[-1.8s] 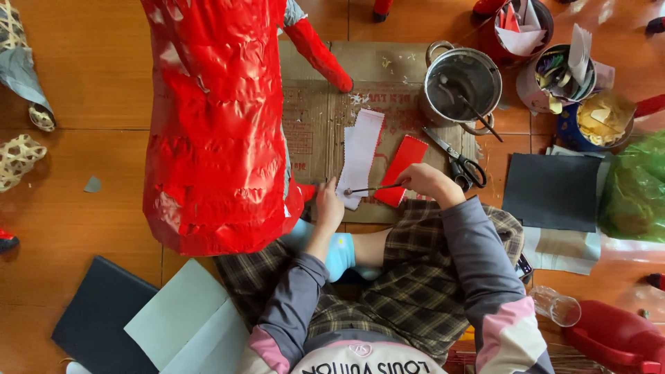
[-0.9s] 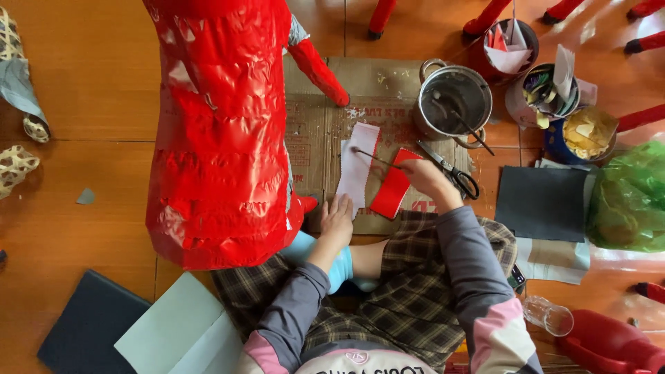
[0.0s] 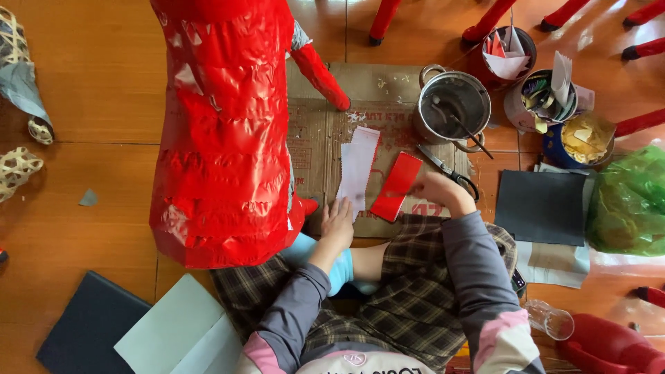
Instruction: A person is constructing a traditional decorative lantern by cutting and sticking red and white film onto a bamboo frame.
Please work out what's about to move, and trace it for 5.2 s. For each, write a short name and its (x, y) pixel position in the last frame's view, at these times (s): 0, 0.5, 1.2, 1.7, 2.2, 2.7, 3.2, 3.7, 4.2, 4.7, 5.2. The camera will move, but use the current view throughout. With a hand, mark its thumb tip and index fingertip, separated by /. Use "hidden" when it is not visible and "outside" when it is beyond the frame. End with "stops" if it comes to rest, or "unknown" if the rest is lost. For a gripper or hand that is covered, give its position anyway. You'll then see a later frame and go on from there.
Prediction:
thin glue brush: (400, 193) (387, 174) (427, 149) (509, 177) stops
red film strip with white back: (359, 168) (360, 168) (358, 167) (359, 170) (363, 212) hidden hidden outside outside outside outside
left hand: (345, 225)/(351, 204) (345, 225)/(352, 205) (347, 215)/(349, 202) (353, 176)/(351, 176) (323, 275)/(318, 268) outside unknown
right hand: (414, 190)/(411, 188) (413, 182)/(410, 183) (423, 157)/(420, 152) (435, 159)/(418, 156) (375, 167)/(371, 164) unknown

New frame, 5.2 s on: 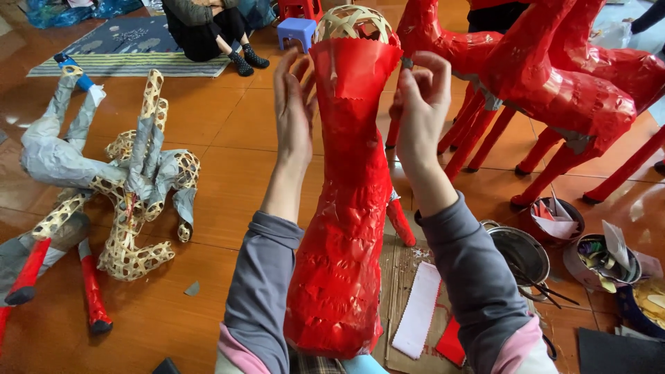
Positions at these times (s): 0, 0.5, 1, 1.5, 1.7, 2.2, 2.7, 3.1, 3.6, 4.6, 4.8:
red paper-covered bamboo horse: (348, 208) (348, 208) (348, 208) (348, 208) (348, 208) (348, 208) (348, 208) (366, 206) (384, 190) (431, 189) (423, 181)
left hand: (296, 81)/(299, 57) (301, 80)/(324, 54) (236, 225)/(274, 191) outside unknown
right hand: (404, 76)/(411, 65) (409, 55)/(416, 41) (444, 227)/(439, 235) (488, 294)/(481, 291) (486, 294)/(480, 290) (485, 293)/(479, 287) (479, 297)/(473, 291) (481, 301)/(472, 301) (479, 297)/(472, 291) (430, 255)/(448, 226) (424, 265)/(446, 226)

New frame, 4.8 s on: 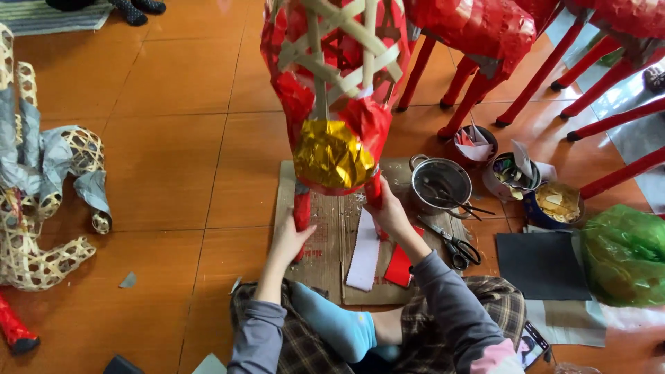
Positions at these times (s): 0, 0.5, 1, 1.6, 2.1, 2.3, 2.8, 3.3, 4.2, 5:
thin glue brush: (469, 207) (469, 207) (469, 207) (460, 200) (448, 208) (443, 209) (453, 201) (458, 199) (371, 243) (382, 285)
red film strip with white back: (364, 250) (364, 250) (364, 250) (364, 250) (373, 250) (369, 253) (353, 246) (352, 249) (350, 245) (355, 247)
left hand: (325, 224)/(305, 206) (314, 218)/(296, 204) (340, 258)/(336, 258) (357, 264)/(355, 258) (365, 269)/(351, 261) (357, 269)/(350, 265) (348, 268)/(343, 259) (351, 263)/(341, 257) (354, 264)/(348, 256) (356, 266)/(354, 268)
right hand: (358, 207)/(373, 167) (362, 204)/(376, 169) (395, 257)/(392, 247) (459, 211)/(457, 210) (447, 232)/(445, 227) (444, 232)/(439, 239) (449, 227)/(452, 223) (457, 223)/(447, 224) (393, 258)/(386, 248) (412, 304)/(403, 299)

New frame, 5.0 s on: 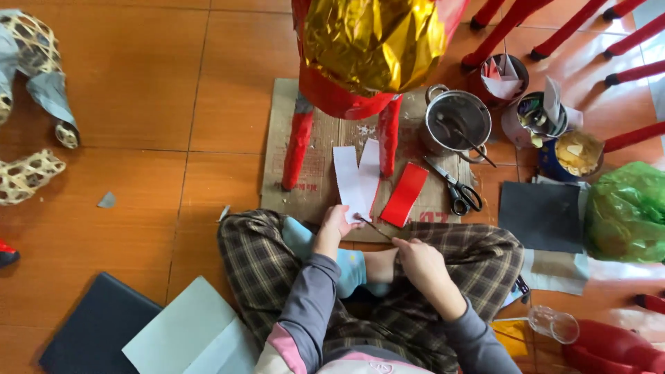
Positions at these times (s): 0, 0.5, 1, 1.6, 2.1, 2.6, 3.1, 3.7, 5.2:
thin glue brush: (378, 230) (380, 234) (368, 190) (375, 186) (529, 182) stops
red film strip with white back: (349, 185) (350, 185) (357, 195) (358, 198) (359, 203) (375, 193) (395, 204) hidden outside
left hand: (348, 204)/(346, 206) (347, 202)/(345, 205) (358, 214)/(355, 213) (359, 215)/(357, 215) (355, 205)/(355, 202) (353, 196)/(361, 186) (327, 214)/(323, 210) unknown
right hand: (403, 248)/(394, 242) (410, 260)/(399, 246) (389, 211)/(378, 200) (394, 206)/(384, 199) (439, 199)/(434, 189) (391, 216)/(379, 195) (480, 217)/(476, 198) unknown

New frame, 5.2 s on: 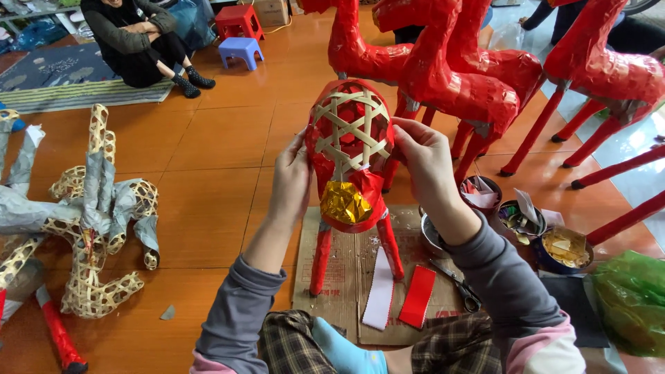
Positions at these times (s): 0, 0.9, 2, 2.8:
red film strip with white back: (351, 85) (348, 79) (330, 91) hidden
left hand: (311, 142)/(319, 121) (317, 145)/(324, 128) (339, 252)/(327, 217) (335, 237)/(327, 217)
right hand: (392, 130)/(386, 120) (389, 134)/(386, 117) (385, 130)/(342, 78) (407, 128)/(397, 115)

